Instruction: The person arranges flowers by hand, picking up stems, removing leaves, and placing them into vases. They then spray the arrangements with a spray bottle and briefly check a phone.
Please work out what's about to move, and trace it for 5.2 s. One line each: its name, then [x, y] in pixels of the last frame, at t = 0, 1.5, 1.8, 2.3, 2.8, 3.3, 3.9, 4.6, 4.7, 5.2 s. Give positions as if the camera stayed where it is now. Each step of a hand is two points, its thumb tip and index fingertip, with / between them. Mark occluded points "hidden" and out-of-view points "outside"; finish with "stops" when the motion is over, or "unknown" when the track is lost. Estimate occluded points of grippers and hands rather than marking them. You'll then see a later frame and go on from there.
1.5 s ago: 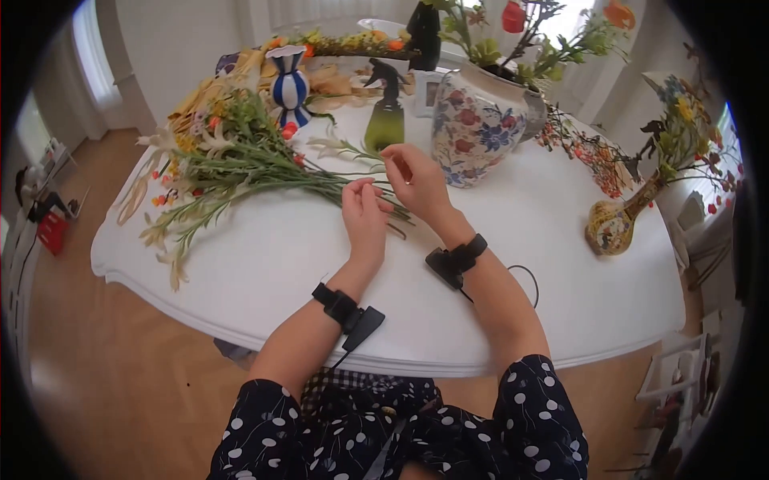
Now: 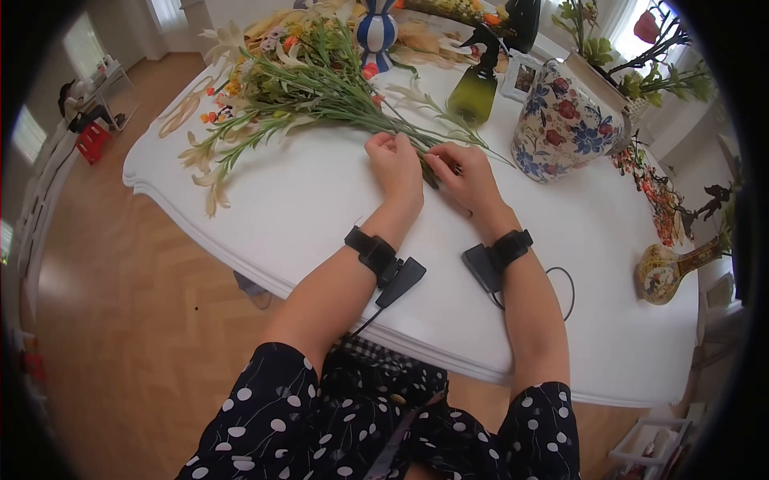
leafy stem with small white flowers: hidden hidden hidden hidden hidden hidden [330, 77] [350, 60] [353, 60] [423, 41]
left hand: [401, 134]/[390, 134] [389, 134]/[393, 130] [378, 128]/[361, 131] [407, 131]/[374, 122] [403, 128]/[380, 118] [395, 135]/[361, 126] [389, 136]/[358, 126] stops
right hand: [435, 158]/[437, 154] [433, 162]/[434, 156] [451, 147]/[450, 132] [453, 144]/[452, 138] [454, 141]/[453, 137] [446, 147]/[455, 162] [416, 147]/[417, 147] [445, 110]/[447, 109] [450, 113]/[450, 112] [525, 94]/[524, 92]

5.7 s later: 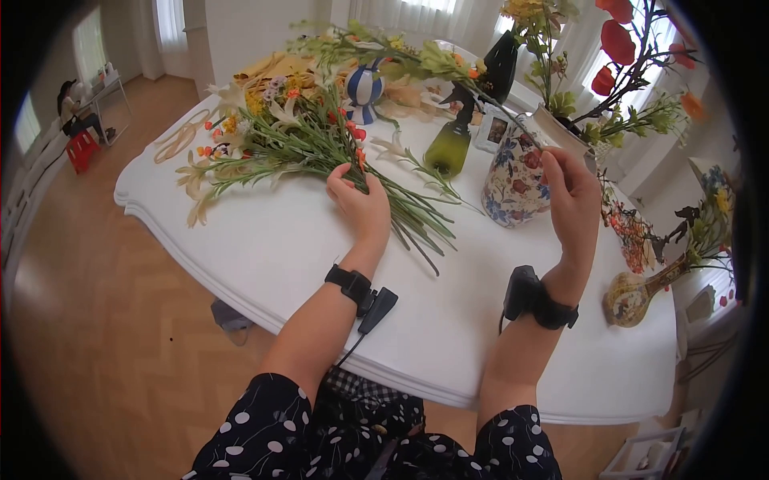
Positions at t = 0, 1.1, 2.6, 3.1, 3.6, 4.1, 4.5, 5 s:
leafy stem with small white flowers: [433, 62] [381, 127] hidden hidden hidden hidden hidden [734, 268]
left hand: [370, 181]/[349, 169] [446, 161]/[450, 156] [508, 321]/[506, 307] [503, 328]/[502, 310] [504, 331]/[502, 312] stops
right hand: [547, 156]/[542, 152] [503, 196]/[494, 202] unknown

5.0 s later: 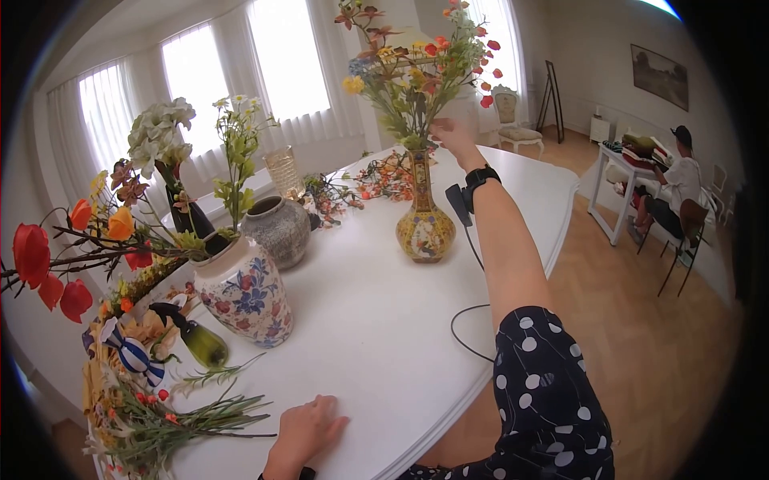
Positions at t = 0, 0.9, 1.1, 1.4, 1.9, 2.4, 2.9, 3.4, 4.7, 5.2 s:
leafy stem with small white flowers: [442, 86] [427, 102] [427, 102] hidden hidden hidden hidden hidden hidden hidden
left hand: [345, 420]/[328, 407] [341, 422]/[328, 405] [313, 416]/[309, 405] [220, 408]/[231, 405] [188, 421]/[194, 415] [195, 425]/[206, 435] [199, 425]/[210, 437] [193, 422]/[204, 429] [193, 427]/[188, 428] [185, 426]/[191, 432]
right hand: [429, 127]/[430, 125] [342, 245]/[344, 257] [252, 319]/[261, 326] [198, 391]/[203, 386] [220, 387]/[218, 380] [230, 382]/[232, 377] [211, 412]/[208, 405] [214, 411]/[209, 407] [208, 404]/[206, 400] [211, 407]/[221, 410]

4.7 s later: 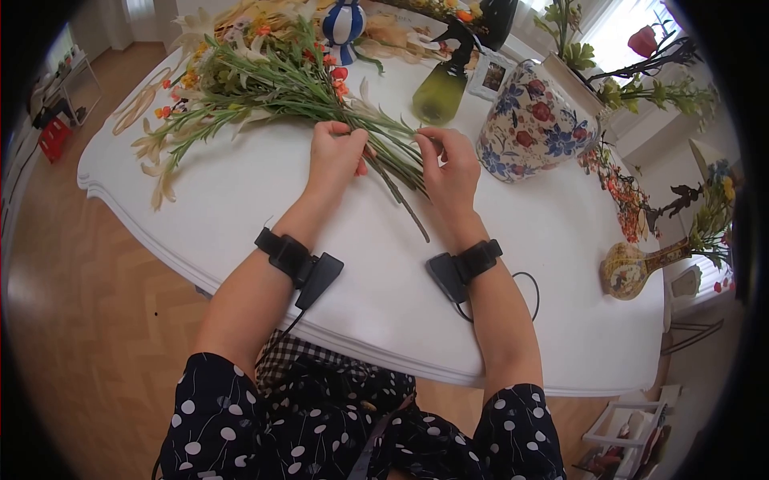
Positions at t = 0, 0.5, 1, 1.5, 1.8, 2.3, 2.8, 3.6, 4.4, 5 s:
leafy stem with small white flowers: hidden hidden hidden hidden hidden hidden [253, 94] [263, 76] [257, 86] [242, 83]
left hand: [364, 134]/[348, 128] [353, 124]/[344, 133] [354, 133]/[348, 129] [349, 118]/[338, 125] [342, 123]/[338, 127] [339, 118]/[350, 123] [348, 121]/[353, 133] [335, 109]/[341, 124] [341, 117]/[351, 128] [319, 113]/[311, 110]
right hand: [422, 141]/[425, 135] [421, 146]/[419, 159] [412, 151]/[414, 145] [425, 138]/[426, 135] [426, 138]/[426, 137] [430, 138]/[430, 138] [413, 155]/[421, 139] [424, 142]/[418, 126] [398, 162]/[405, 134] [407, 158]/[411, 148]

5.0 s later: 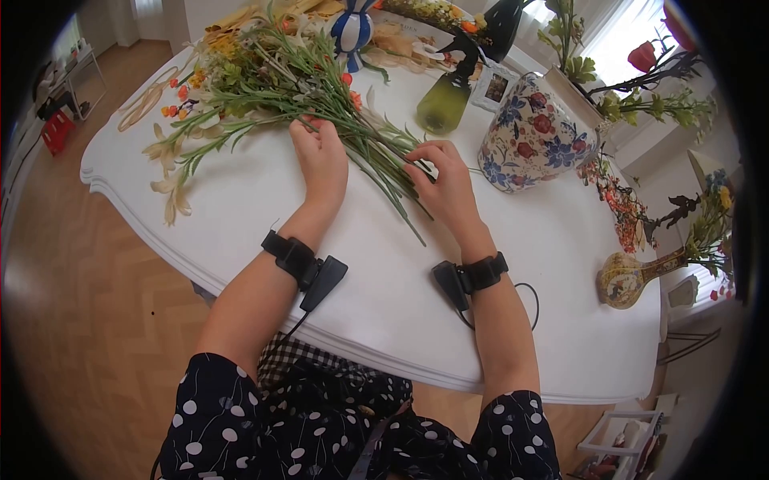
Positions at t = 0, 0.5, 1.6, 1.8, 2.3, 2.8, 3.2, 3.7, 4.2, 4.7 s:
bunch of artificial lilies and mixed flowers: [294, 94] [310, 89] [315, 85] [310, 79] [283, 71] [307, 74] [322, 82] [326, 85] [310, 89] [317, 81]
leafy stem with small white flowers: [252, 86] [233, 69] [235, 53] [234, 47] [229, 51] [234, 66] [209, 73] [200, 95] [176, 76] [192, 41]
left hand: [326, 119]/[318, 116] [303, 103]/[296, 94] [316, 98]/[307, 87] [321, 98]/[311, 87] [320, 98]/[309, 83] [291, 100]/[297, 90] [253, 101]/[271, 95] [229, 108]/[247, 102] [216, 100]/[239, 95] [266, 82]/[285, 85]
right hand: [411, 166]/[414, 157] [415, 170]/[418, 163] [402, 169]/[409, 144] [390, 167]/[396, 133] [356, 134]/[363, 108] [372, 110]/[376, 111] [377, 114]/[381, 114] [382, 111]/[386, 114] [370, 127]/[377, 123] [372, 128]/[379, 123]

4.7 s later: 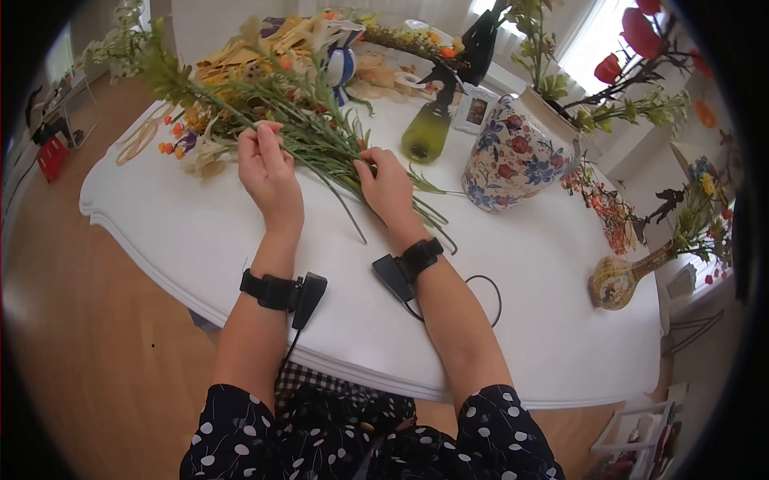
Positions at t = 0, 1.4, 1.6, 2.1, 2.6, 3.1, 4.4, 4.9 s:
bunch of artificial lilies and mixed flowers: [306, 122] [306, 134] [306, 134] [306, 134] [306, 134] [306, 134] [286, 139] [285, 135]
leafy stem with small white flowers: [192, 90] outside [573, 4] [586, 78] [569, 58] stops
left hand: [261, 127]/[278, 129] [572, 30]/[566, 33] [581, 63]/[573, 69] [564, 111]/[551, 114] [445, 137]/[441, 132] [357, 174]/[361, 172] [317, 149]/[319, 156] [297, 145]/[300, 153]
right hand: [359, 163]/[365, 158] [409, 230]/[409, 196] [407, 230]/[405, 198] [405, 230]/[404, 197] [408, 231]/[406, 200] [408, 217]/[408, 191] [410, 183]/[411, 181] [404, 188]/[406, 186]

